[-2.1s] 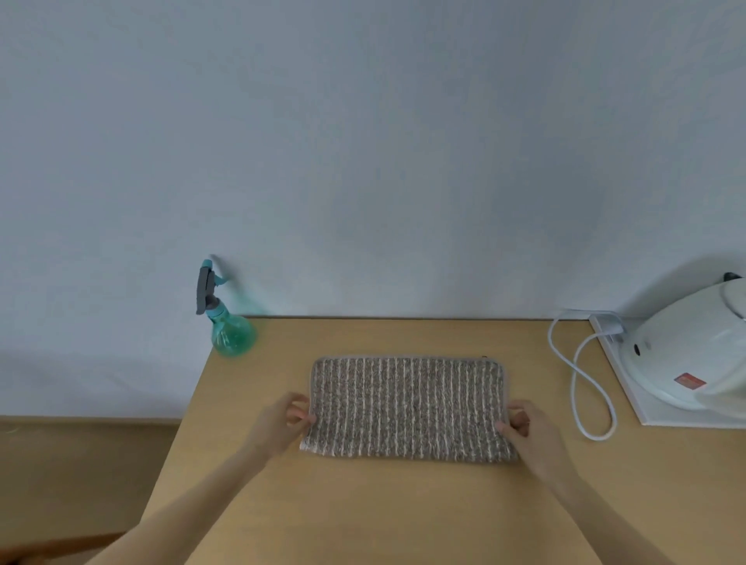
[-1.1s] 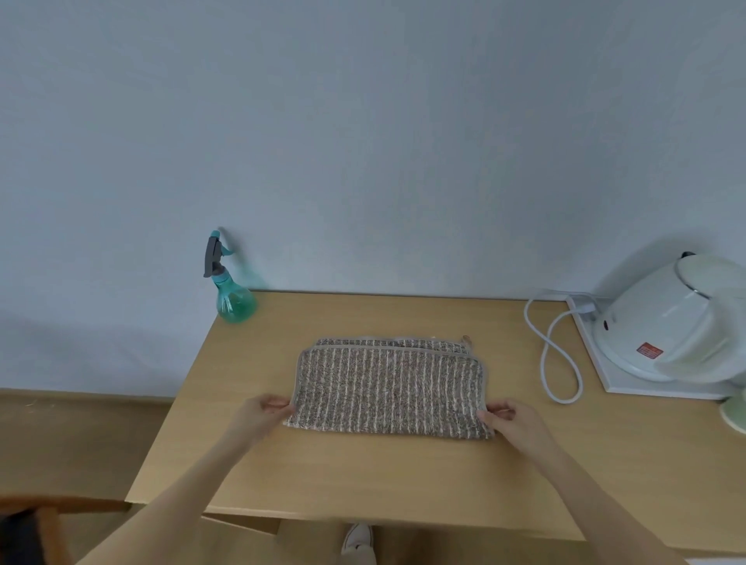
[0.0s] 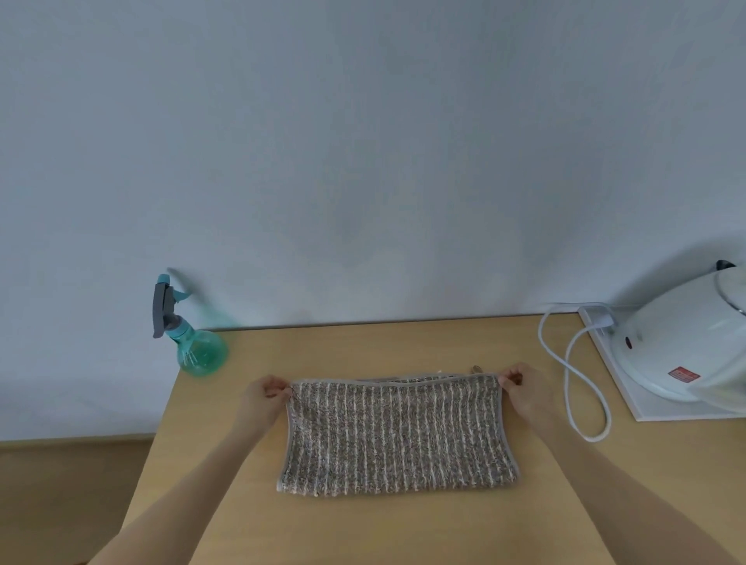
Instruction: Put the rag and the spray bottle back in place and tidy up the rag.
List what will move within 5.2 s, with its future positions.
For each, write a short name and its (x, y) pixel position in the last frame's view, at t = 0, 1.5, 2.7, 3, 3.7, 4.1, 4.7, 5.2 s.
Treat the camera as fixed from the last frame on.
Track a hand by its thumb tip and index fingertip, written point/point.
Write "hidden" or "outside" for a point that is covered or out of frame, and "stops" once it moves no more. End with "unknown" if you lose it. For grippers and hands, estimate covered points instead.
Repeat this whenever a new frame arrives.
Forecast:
brown striped rag: (396, 435) (399, 436) (406, 435) (412, 433) (405, 429) (377, 429) (354, 432) (336, 441)
left hand: (289, 393)/(289, 390) (343, 394)/(343, 377) (516, 503)/(508, 476) (516, 484)/(510, 474) (509, 476)/(504, 468) (434, 452)/(431, 449) (304, 483)/(301, 487) (281, 489)/(274, 501)
right hand: (501, 378)/(502, 381) (523, 465)/(532, 455) (523, 473)/(519, 459) (518, 459)/(507, 458) (462, 375)/(456, 374) (434, 352)/(430, 352) (317, 374)/(314, 373) (293, 385)/(297, 379)

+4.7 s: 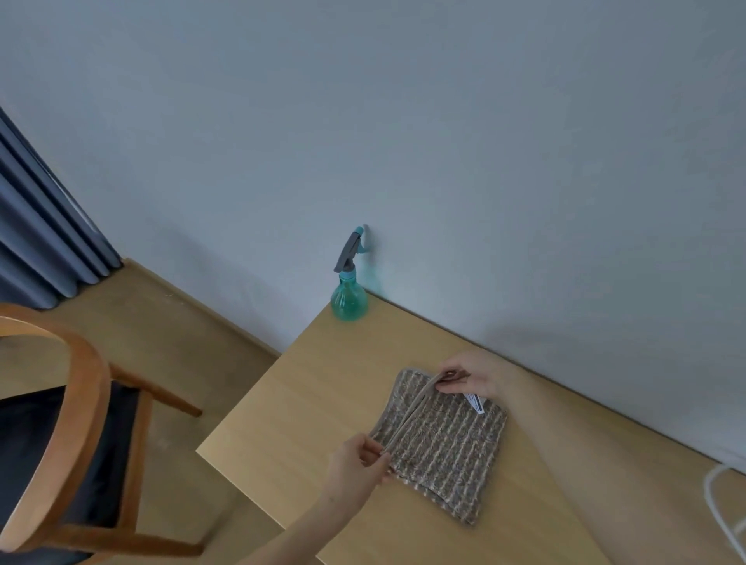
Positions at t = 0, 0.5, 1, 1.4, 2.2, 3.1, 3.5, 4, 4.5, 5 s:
brown striped rag: (446, 443) (425, 440) (425, 436) (427, 436) (427, 434) (428, 437) (429, 437) (426, 436) (406, 356) (400, 355)
left hand: (385, 456)/(381, 456) (364, 446)/(357, 452) (386, 434)/(383, 397) (388, 456)/(393, 416) (407, 439)/(405, 396) (403, 422)/(398, 400) (406, 421)/(404, 392) (408, 404)/(396, 396) (382, 330)/(374, 319) (367, 347)/(356, 335)
right hand: (438, 373)/(436, 370) (412, 369)/(415, 366) (442, 453)/(462, 407) (430, 472)/(446, 424) (426, 450)/(457, 420) (452, 457)/(477, 429) (455, 447)/(480, 428) (459, 434)/(479, 424) (442, 358)/(458, 347) (430, 369)/(450, 365)

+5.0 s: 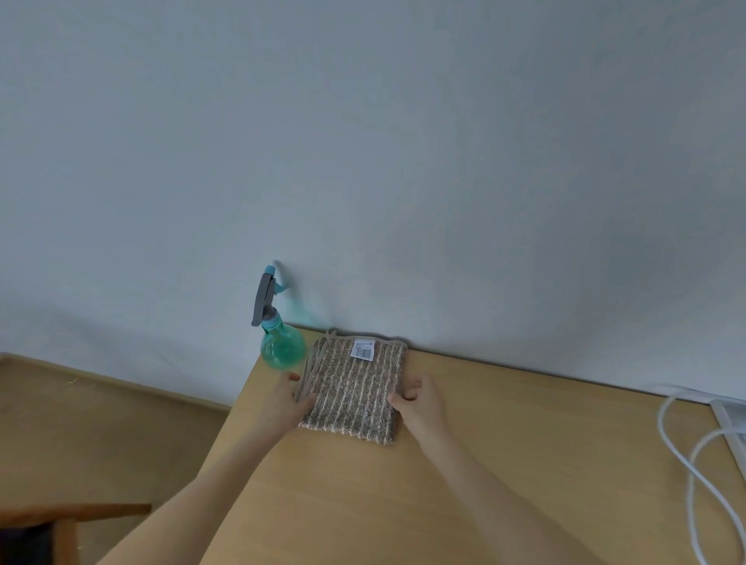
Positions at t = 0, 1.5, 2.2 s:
left hand: (314, 393)/(299, 381) (355, 376)/(339, 346) (355, 394)/(339, 365)
right hand: (387, 396)/(407, 383) (364, 390)/(382, 353) (351, 419)/(364, 381)

